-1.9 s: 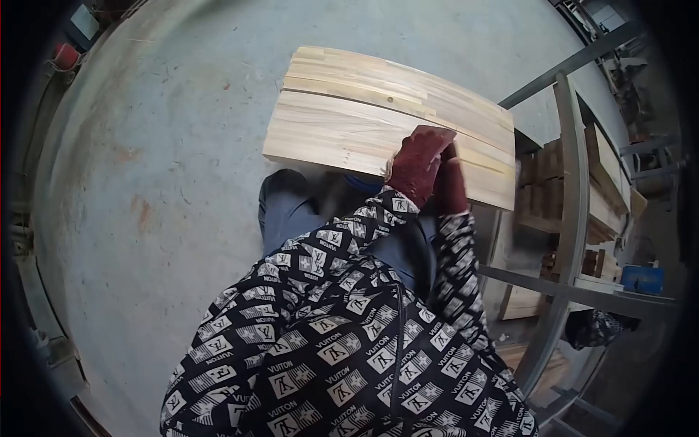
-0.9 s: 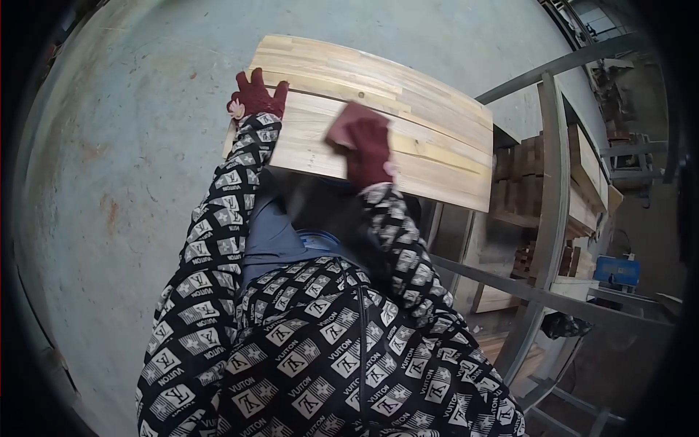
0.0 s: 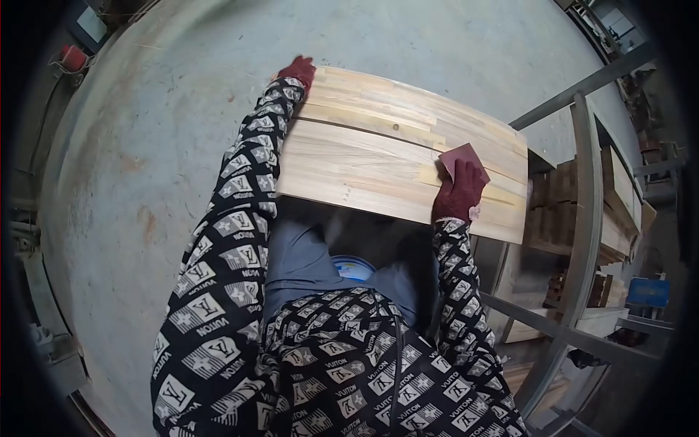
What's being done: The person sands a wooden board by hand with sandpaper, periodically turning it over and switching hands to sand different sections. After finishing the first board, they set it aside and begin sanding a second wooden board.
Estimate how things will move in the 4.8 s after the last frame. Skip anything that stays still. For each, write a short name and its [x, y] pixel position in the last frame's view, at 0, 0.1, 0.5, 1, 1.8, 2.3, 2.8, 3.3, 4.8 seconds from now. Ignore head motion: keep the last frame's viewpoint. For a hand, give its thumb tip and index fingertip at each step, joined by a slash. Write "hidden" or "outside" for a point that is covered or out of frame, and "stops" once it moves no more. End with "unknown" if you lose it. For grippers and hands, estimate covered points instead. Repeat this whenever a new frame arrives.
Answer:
dark red sandpaper: [463, 166] [462, 165] [462, 165] [394, 156] [367, 122] [506, 151] [458, 110] [375, 122] [396, 127]
left hand: [311, 75]/[308, 61] [315, 72]/[310, 62] [315, 84]/[311, 69] [307, 117]/[295, 102] [329, 117]/[321, 100] [328, 117]/[321, 101] [326, 117]/[321, 100] stops
right hand: [451, 179]/[458, 160] [448, 179]/[457, 161] [451, 179]/[460, 160] [385, 174]/[393, 156] [368, 137]/[374, 123] [484, 143]/[495, 143] [444, 114]/[448, 109] [379, 134]/[383, 119] [378, 136]/[387, 124]

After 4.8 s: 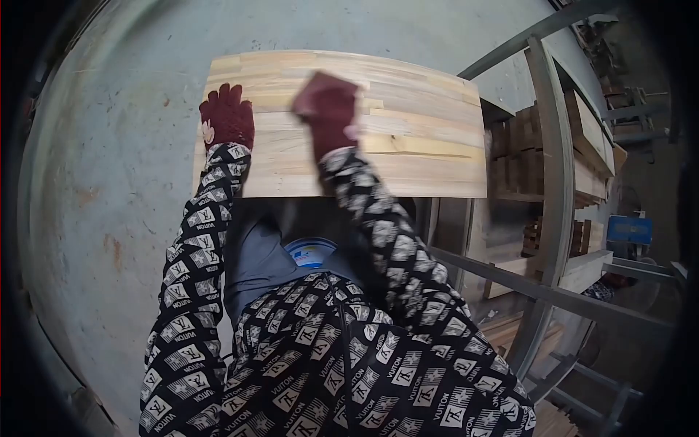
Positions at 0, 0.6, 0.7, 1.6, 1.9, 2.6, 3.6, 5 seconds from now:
dark red sandpaper: [325, 98] [484, 121] [486, 119] [366, 100] [371, 98] [351, 61] [469, 141] [452, 130]
left hand: [243, 103]/[238, 88] [242, 102]/[205, 91] [244, 102]/[202, 96] [253, 101]/[233, 87] stops
right hand: [307, 112]/[315, 97] [478, 121]/[479, 113] [479, 121]/[479, 113] [349, 107]/[355, 94] [364, 113]/[366, 95] [344, 71]/[347, 66] [454, 139]/[462, 133] [437, 136]/[444, 127]

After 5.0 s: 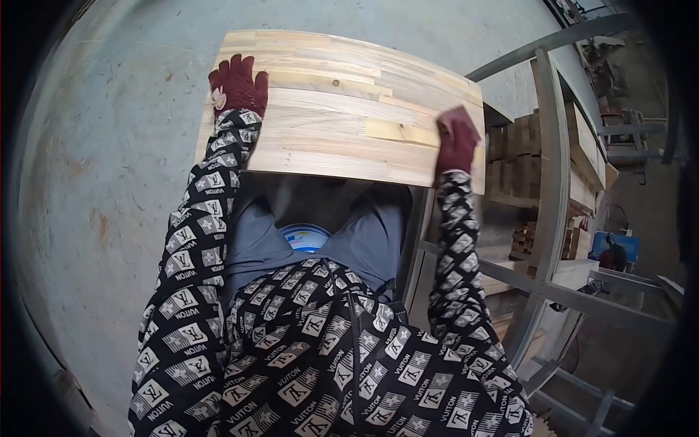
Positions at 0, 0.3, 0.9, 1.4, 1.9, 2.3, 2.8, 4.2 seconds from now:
dark red sandpaper: [458, 125] [357, 96] [459, 129] [453, 144] [309, 120] [474, 143] [387, 149] [329, 142]
right hand: [443, 129]/[450, 121] [339, 111]/[348, 94] [435, 131]/[442, 123] [443, 156]/[446, 141] [302, 145]/[303, 122] [460, 139]/[464, 131] [383, 174]/[386, 153] [336, 166]/[328, 141]

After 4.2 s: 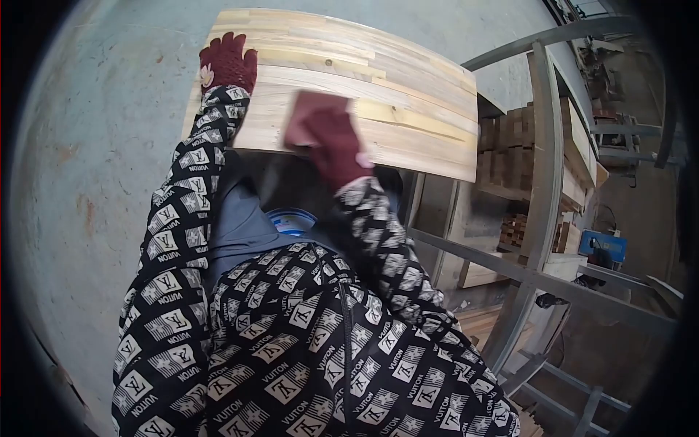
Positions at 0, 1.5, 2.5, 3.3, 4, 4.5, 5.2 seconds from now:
dark red sandpaper: [318, 120] [329, 121] [463, 151] [472, 157] [473, 135] [301, 107] [291, 104]
right hand: [325, 145]/[317, 119] [330, 148]/[326, 122] [449, 156]/[457, 144] [462, 157]/[468, 148] [460, 131]/[463, 121] [301, 132]/[300, 107] [289, 131]/[287, 105]

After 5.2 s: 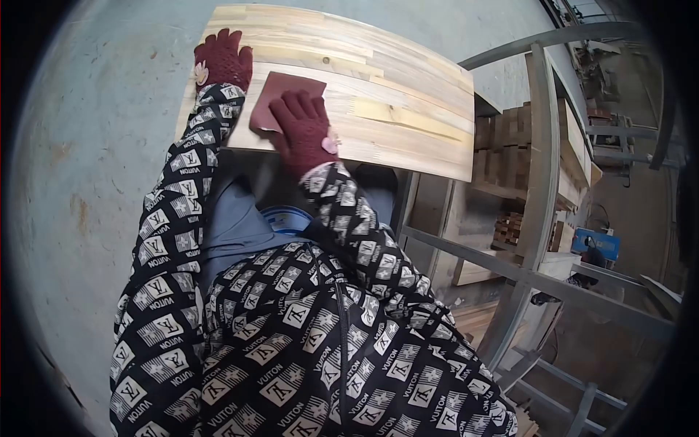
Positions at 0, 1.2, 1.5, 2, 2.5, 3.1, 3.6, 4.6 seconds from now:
dark red sandpaper: [287, 103] [338, 98] [370, 129] [219, 71] [275, 88] [376, 115] [337, 130] [256, 101]
left hand: [244, 48]/[236, 32] [331, 123]/[345, 94] [372, 142]/[375, 135] [254, 83]/[253, 75] [288, 105]/[286, 93] [364, 112]/[364, 106] [308, 126]/[318, 126] [238, 96]/[232, 57]
right hand: [285, 130]/[284, 104] [340, 114]/[341, 87] [404, 106]/[414, 94] [407, 111]/[418, 99] [409, 112]/[417, 98] [406, 105]/[408, 94] [372, 121]/[363, 111] [389, 108]/[393, 96]

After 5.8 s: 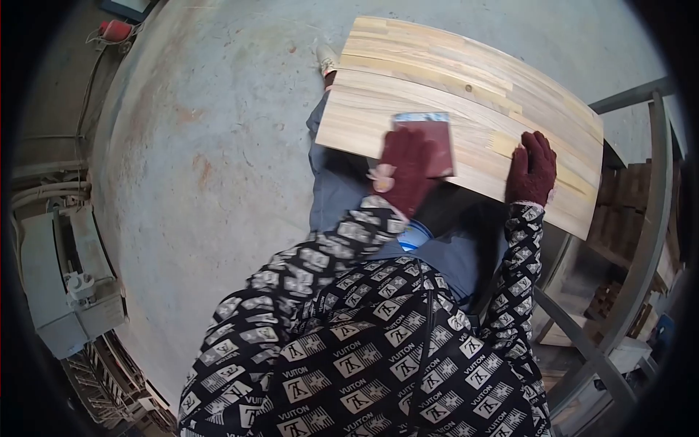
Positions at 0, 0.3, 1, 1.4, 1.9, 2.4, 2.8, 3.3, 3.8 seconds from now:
dark red sandpaper: [423, 144] [354, 129] [377, 115] [482, 132] [349, 76] [378, 75] [486, 124] [355, 90] [380, 131]
left hand: [430, 177]/[430, 145] [367, 152]/[366, 136] [391, 137]/[394, 124] [488, 152]/[490, 139] [381, 84]/[376, 78] [401, 93]/[401, 86] [497, 141]/[498, 133] [387, 111]/[382, 103] [393, 158]/[395, 131]
right hand: [521, 149]/[527, 136] [521, 149]/[527, 136] [523, 149]/[528, 138] [537, 150]/[542, 138] [533, 150]/[535, 139] stops

